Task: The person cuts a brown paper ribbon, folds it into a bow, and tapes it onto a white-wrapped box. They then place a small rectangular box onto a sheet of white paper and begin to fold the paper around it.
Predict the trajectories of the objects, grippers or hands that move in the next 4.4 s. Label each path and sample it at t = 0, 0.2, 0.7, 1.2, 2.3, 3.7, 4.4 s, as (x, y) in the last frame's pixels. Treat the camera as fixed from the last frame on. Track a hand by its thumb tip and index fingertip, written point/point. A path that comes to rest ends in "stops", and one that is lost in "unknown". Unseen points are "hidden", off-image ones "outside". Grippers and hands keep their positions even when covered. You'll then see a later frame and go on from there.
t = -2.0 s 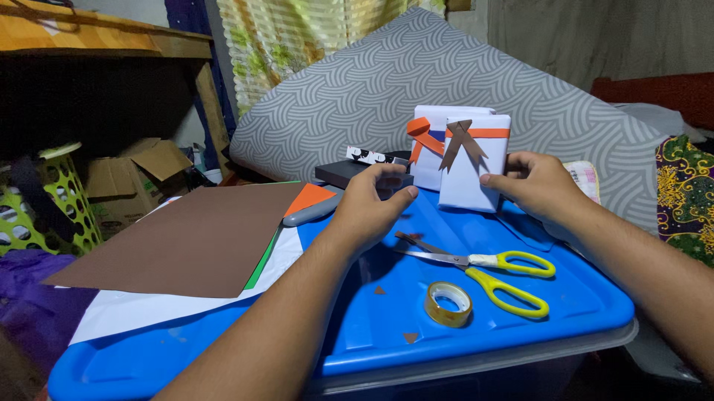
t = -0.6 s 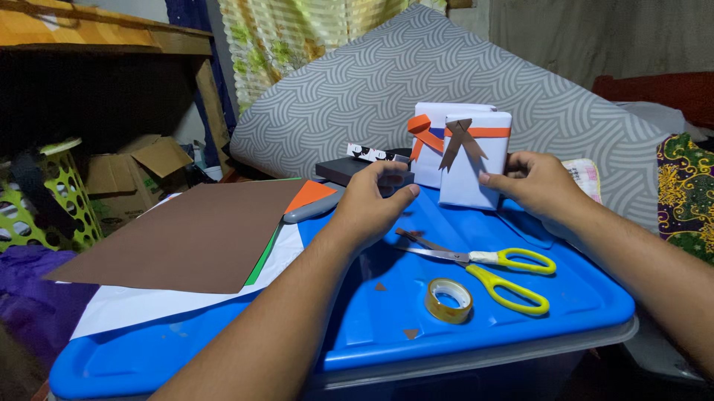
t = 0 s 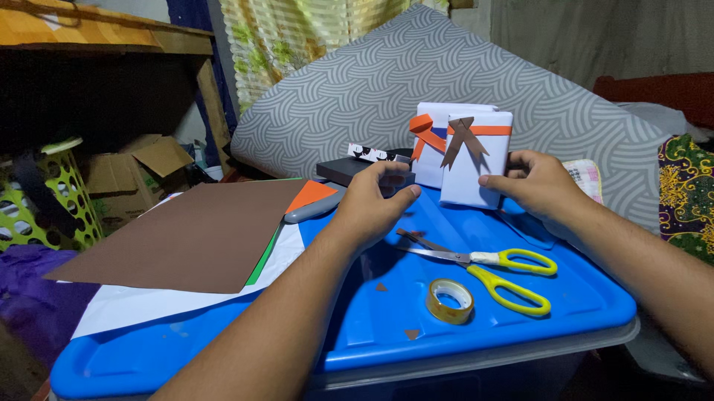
white gift box with brown bow: (475, 159) (476, 159) (483, 145) stops
creased white paper sheet: (178, 302) (178, 302) (178, 302) (178, 302) (229, 257) (325, 122) (314, 239)
brown and green paper sheets: (190, 234) (190, 234) (190, 234) (161, 241) (204, 199) (192, 299) hidden
left hand: (418, 191)/(406, 168) (418, 191)/(405, 168) (407, 181)/(405, 183) (311, 213)/(290, 188) (180, 195)/(172, 182) (191, 151)/(243, 155) (166, 168)/(194, 183)
right hand: (483, 183)/(501, 167) (485, 184)/(503, 165) (509, 139)/(509, 132) (416, 260)/(431, 259) (259, 277)/(251, 244) outside (510, 184)/(517, 194)

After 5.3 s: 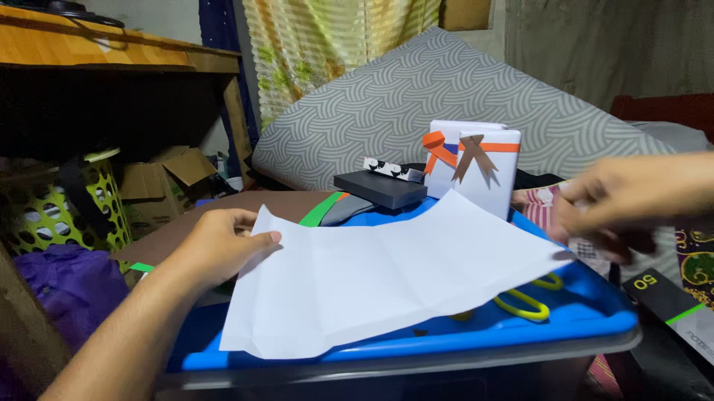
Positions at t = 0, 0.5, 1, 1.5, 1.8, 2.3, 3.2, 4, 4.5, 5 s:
creased white paper sheet: (385, 273) (394, 260) (381, 264) (406, 298) (406, 298) (406, 298) (406, 298) (406, 298) (364, 286) (351, 269)
white soap box with red stripe: (392, 170) (388, 165) (378, 178) (354, 186) (364, 181) (394, 223) (370, 193) (405, 197) (412, 231) (395, 251)
left hand: (276, 239)/(268, 228) (265, 216)/(268, 212) (264, 218)/(269, 214) (306, 171)/(308, 170) (364, 214)/(347, 191) (379, 254)/(369, 239) (361, 199)/(354, 192) (340, 207)/(358, 223) (277, 263)/(258, 271) (277, 241)/(265, 256)
right hand: (554, 230)/(567, 236) (403, 162)/(392, 147) (382, 179)/(381, 154) (389, 209)/(350, 148) (408, 181)/(403, 166) (421, 221)/(407, 206) (429, 196)/(411, 188) (437, 188)/(430, 163) (430, 216)/(434, 205) (408, 231)/(413, 220)

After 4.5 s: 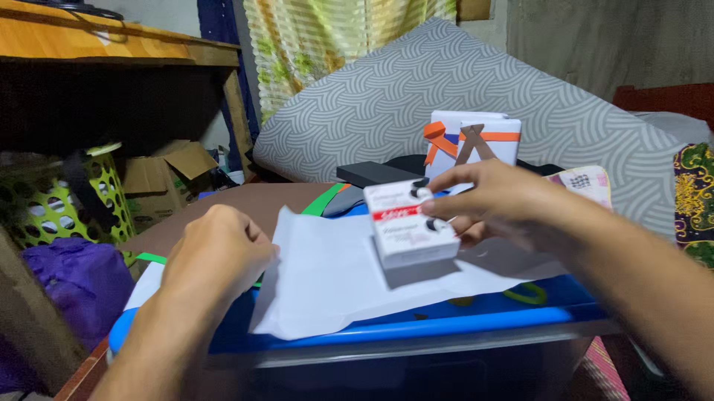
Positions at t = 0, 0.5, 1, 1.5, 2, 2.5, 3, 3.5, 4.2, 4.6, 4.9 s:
creased white paper sheet: (363, 273) (351, 258) (370, 239) (363, 233) (363, 233) (367, 241) (376, 227) (386, 173) (343, 248) (384, 259) (420, 265)
white soap box with red stripe: (409, 221) (390, 241) (438, 132) (470, 120) (399, 194) (205, 225) (220, 239) (176, 246) stops
yellow-handled scissors: (522, 293) (522, 293) (522, 293) (522, 293) (522, 293) (522, 293) (522, 293) (522, 293) (507, 274) (578, 228) (572, 233)
roll of clear tape: (461, 301) (461, 301) (461, 301) (469, 275) hidden hidden hidden hidden hidden hidden hidden
left hand: (278, 253)/(260, 261) (278, 232)/(266, 247) (263, 209)/(241, 199) (460, 275)/(447, 269) (371, 176)/(399, 183) (218, 213)/(209, 230) (218, 224)/(203, 196) (284, 214)/(232, 208) (214, 215)/(210, 202) (257, 223)/(247, 208) (293, 244)/(282, 234)
right hand: (427, 206)/(432, 195) (406, 221)/(411, 210) (466, 129)/(463, 128) (500, 120)/(495, 121) (431, 179)/(422, 173) (484, 231)/(504, 222) (501, 186)/(499, 191) (514, 163)/(504, 163) (509, 272)/(508, 261) (590, 217)/(601, 217) (585, 222)/(598, 221)

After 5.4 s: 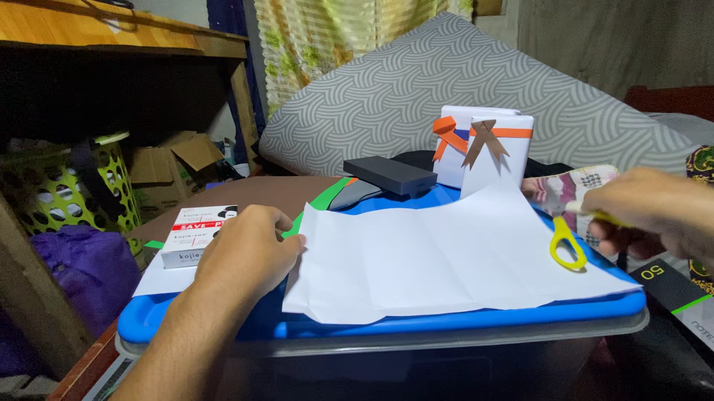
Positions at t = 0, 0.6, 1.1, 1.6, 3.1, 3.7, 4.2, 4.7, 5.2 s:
creased white paper sheet: (435, 260) (419, 263) (419, 263) (419, 263) (419, 263) (393, 238) (399, 216) (381, 235) (381, 240)
white soap box with red stripe: (199, 233) (199, 233) (199, 233) (199, 233) (433, 206) (460, 200) (468, 188) (445, 220) (445, 230)
yellow-handled scissors: (567, 223) (519, 162) (354, 155) (278, 198) (271, 208) stops
left hand: (304, 248)/(285, 232) (306, 229)/(288, 226) (349, 164)/(356, 181) (266, 186)/(258, 180) (359, 233)/(311, 195) (298, 224)/(293, 229) (281, 220)/(285, 219) (288, 228)/(290, 230) (291, 230)/(292, 231)
right hand: (582, 212)/(590, 227) (569, 150)/(560, 168) (409, 159)/(398, 171) (446, 227)/(446, 233) (441, 198)/(432, 203) (479, 195)/(468, 193) (487, 191)/(480, 186) (458, 213)/(460, 213) (458, 217)/(457, 215)

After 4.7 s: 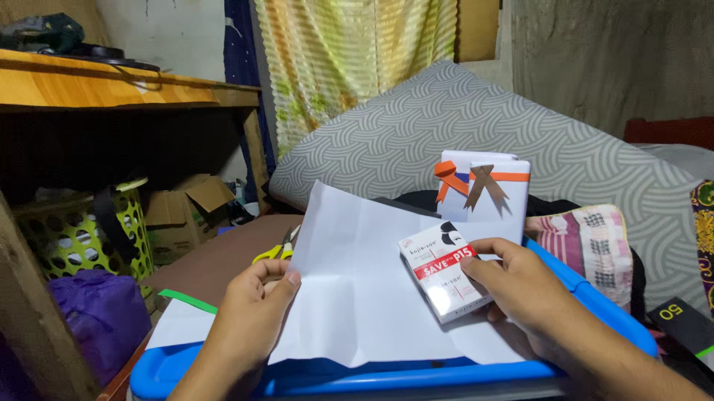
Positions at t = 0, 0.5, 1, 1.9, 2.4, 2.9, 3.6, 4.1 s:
creased white paper sheet: (385, 284) (385, 287) (385, 294) (301, 199) (430, 232) (467, 308) (454, 265) (469, 272)
white soap box with red stripe: (445, 271) (446, 278) (438, 265) (396, 200) (383, 277) (406, 314) (413, 306) (429, 314)
left hand: (296, 275)/(298, 276) (298, 278)/(300, 278) (324, 291)/(320, 272) (227, 260)/(232, 247) (361, 296)/(381, 286) (359, 367)/(363, 318) (376, 338)/(365, 322) (415, 371)/(387, 322)
right hand: (460, 258)/(462, 258) (460, 262)/(460, 260) (452, 255)/(453, 244) (428, 196)/(420, 191) (401, 261)/(402, 268) (416, 282)/(413, 290) (428, 303)/(419, 303) (533, 200)/(530, 188)

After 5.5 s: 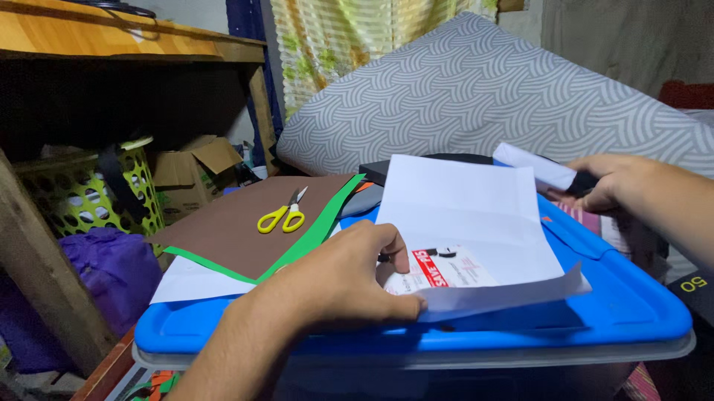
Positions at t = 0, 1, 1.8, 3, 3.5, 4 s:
white gift box with brown bow: hidden hidden hidden (515, 143) (516, 163) (524, 125)
white gift box with orange bow: (534, 168) (501, 175) (492, 182) stops
creased white paper sheet: (469, 228) (399, 236) (425, 257) (433, 252) (434, 250) (433, 245)
white soap box with red stripe: (435, 271) (313, 243) (378, 265) (400, 286) (409, 290) (406, 290)
left hand: (416, 316)/(393, 273) (324, 285)/(292, 262) (358, 307)/(347, 281) (371, 335)/(360, 296) (361, 359)/(365, 277) (369, 358)/(372, 273)
right hand: (571, 204)/(562, 182) (533, 167)/(529, 169) (579, 164)/(579, 176) (532, 132)/(522, 146) (528, 150)/(530, 162) (522, 136)/(536, 84)

